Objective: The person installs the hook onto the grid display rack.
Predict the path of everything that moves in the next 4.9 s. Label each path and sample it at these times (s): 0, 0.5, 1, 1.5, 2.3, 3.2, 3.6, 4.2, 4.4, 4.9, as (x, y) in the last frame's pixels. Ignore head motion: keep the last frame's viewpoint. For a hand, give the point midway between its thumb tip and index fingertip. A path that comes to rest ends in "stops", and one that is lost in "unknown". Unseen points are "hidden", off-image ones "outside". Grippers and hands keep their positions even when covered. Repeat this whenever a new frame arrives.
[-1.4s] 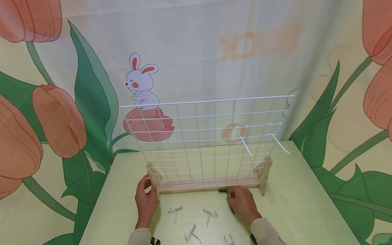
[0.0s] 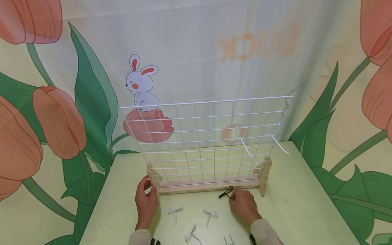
black metal hook: (227, 193) (228, 194) (228, 194) (229, 191) (228, 182) (226, 173) (225, 164) (219, 155) (216, 152) (210, 144)
right hand: (227, 193) (229, 191) (229, 189) (230, 185) (230, 180) (229, 172) (227, 165) (222, 158) (219, 155) (213, 147)

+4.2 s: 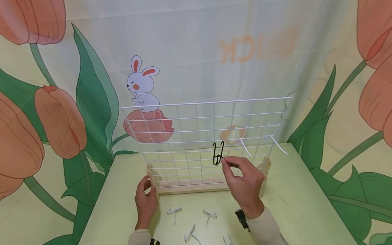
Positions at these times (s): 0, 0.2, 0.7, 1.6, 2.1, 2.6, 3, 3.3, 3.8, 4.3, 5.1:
black metal hook: (219, 155) (216, 152) (210, 145) (208, 139) stops
right hand: (221, 158) (219, 155) (213, 147) (208, 142) (207, 146) (207, 149) (209, 157) (210, 162) (212, 172) (214, 204) (222, 228)

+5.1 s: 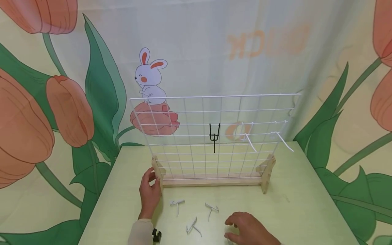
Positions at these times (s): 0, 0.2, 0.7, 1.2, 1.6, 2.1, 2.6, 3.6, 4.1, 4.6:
short white metal hook: (228, 235) (228, 235) (229, 234) (229, 236) (229, 236) (227, 233) (226, 226) (221, 204) (211, 190) (200, 178)
right hand: (224, 222) (224, 223) (228, 226) (226, 228) (227, 228) (227, 226) (225, 219) (221, 198) (211, 187) (202, 178)

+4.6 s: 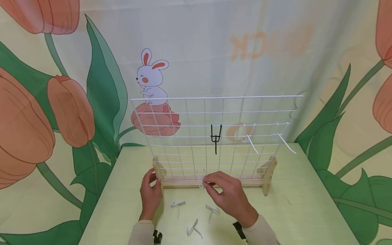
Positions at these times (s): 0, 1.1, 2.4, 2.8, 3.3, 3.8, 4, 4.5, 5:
short white metal hook: (201, 180) (183, 151) (184, 131) (184, 132) (184, 134) stops
right hand: (203, 179) (184, 154) (181, 135) (180, 138) (182, 140) (185, 145) (187, 151) (195, 166) (201, 178)

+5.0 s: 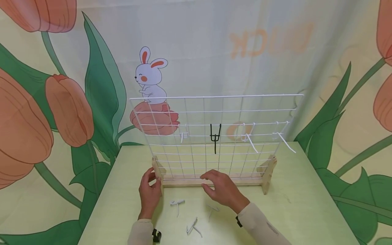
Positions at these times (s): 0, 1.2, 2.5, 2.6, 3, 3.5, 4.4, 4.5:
right hand: (201, 178) (215, 201) (213, 193) (213, 193) (214, 198) (215, 202) stops

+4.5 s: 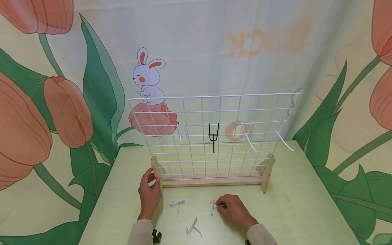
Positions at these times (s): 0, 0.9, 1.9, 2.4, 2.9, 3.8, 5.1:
short white metal hook: (213, 207) (216, 203) (203, 185) (190, 175) (179, 170) (156, 152) (146, 125)
right hand: (215, 200) (215, 192) (203, 179) (191, 172) (181, 167) (158, 152) (146, 133)

